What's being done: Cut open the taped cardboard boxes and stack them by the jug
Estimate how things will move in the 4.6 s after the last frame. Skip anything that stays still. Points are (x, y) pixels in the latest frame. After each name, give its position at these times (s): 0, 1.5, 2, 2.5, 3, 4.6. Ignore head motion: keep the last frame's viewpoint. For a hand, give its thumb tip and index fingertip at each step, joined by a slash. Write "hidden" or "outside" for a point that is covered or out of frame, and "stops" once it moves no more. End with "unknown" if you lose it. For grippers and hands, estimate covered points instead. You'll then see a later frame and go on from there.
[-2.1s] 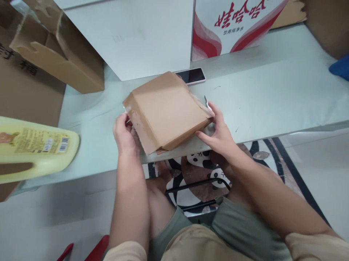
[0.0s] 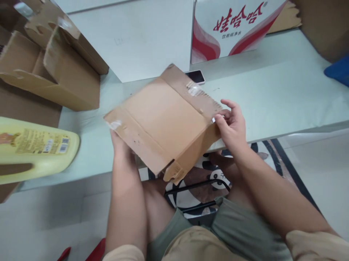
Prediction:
brown cardboard box: (164, 122) outside (284, 17) stops
taped brown cardboard box with printed base: (57, 74) (57, 74) (57, 74) (57, 74) (100, 97) (151, 102)
right hand: (214, 115)/(217, 104) (297, 42)/(299, 45) (241, 90)/(238, 91) (66, 107)/(58, 106) (95, 108)/(105, 110) (211, 124)/(185, 123)

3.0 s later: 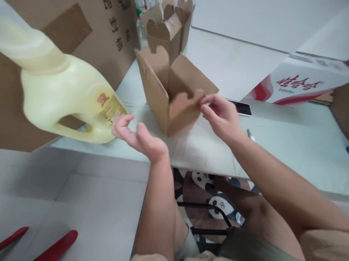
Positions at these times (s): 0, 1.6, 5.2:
taped brown cardboard box with printed base: (173, 91) (218, 114) hidden
right hand: (201, 104)/(200, 108) (288, 156)/(249, 144) unknown

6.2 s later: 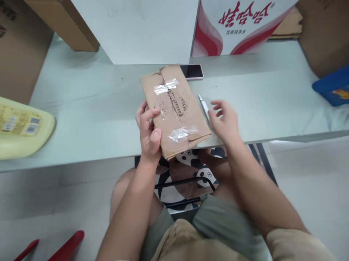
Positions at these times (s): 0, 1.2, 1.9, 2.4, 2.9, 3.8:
taped brown cardboard box with printed base: (174, 111) (188, 115) (185, 117) (190, 116) (189, 116) (192, 117)
white utility knife: (205, 109) (274, 91) (237, 121) (272, 153) (253, 145) (251, 149)
left hand: (160, 135)/(158, 113) (163, 106)/(168, 97) (168, 108)/(174, 102) stops
right hand: (207, 112)/(207, 104) (255, 80)/(255, 77) (197, 111)/(194, 113) (243, 139)/(262, 152) (241, 133)/(241, 146) (240, 137)/(246, 153)

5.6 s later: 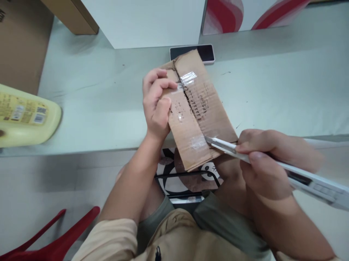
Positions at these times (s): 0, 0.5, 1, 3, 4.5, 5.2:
taped brown cardboard box with printed base: (197, 109) (197, 109) (174, 101) (182, 84) (162, 80) (165, 56)
white utility knife: hidden (276, 162) (255, 102) hidden hidden hidden
left hand: (171, 96)/(177, 93) (168, 88)/(172, 92) (138, 85)/(148, 84) (122, 83)/(140, 74) (115, 82)/(124, 84) (115, 76)/(126, 73)

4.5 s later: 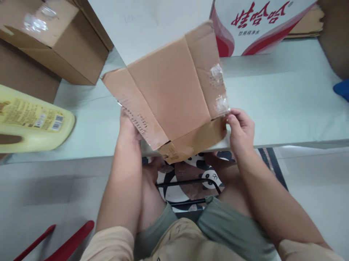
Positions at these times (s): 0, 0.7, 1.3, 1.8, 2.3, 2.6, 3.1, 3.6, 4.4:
taped brown cardboard box with printed base: (172, 94) (176, 77) (182, 89) (342, 85) outside (306, 36) stops
taped brown cardboard box: (60, 42) (60, 42) (60, 42) (60, 42) (60, 42) (60, 42) (60, 42) (60, 42) (166, 116)
left hand: (131, 96)/(139, 97) (135, 91)/(143, 89) (130, 91)/(140, 92) (132, 93)/(141, 97) (128, 85)/(141, 88) (121, 84)/(135, 90) (110, 100)/(105, 99) (91, 98)/(86, 101) (35, 93)/(66, 87)
right hand: (228, 115)/(226, 112) (221, 114)/(225, 117) (214, 119)/(216, 127) (333, 143)/(325, 153) outside/(333, 43) (278, 89)/(269, 90) (188, 96)/(185, 96) (39, 66)/(36, 64) (178, 129)/(181, 125)

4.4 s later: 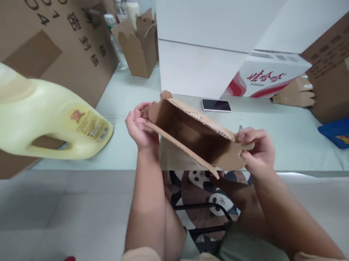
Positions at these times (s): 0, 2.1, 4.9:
taped brown cardboard box: (194, 134) (181, 102) (200, 131)
left hand: (127, 107)/(145, 105) (186, 113)/(182, 114) (211, 122)/(204, 118)
right hand: (236, 147)/(244, 145) (240, 154)/(233, 134) unknown

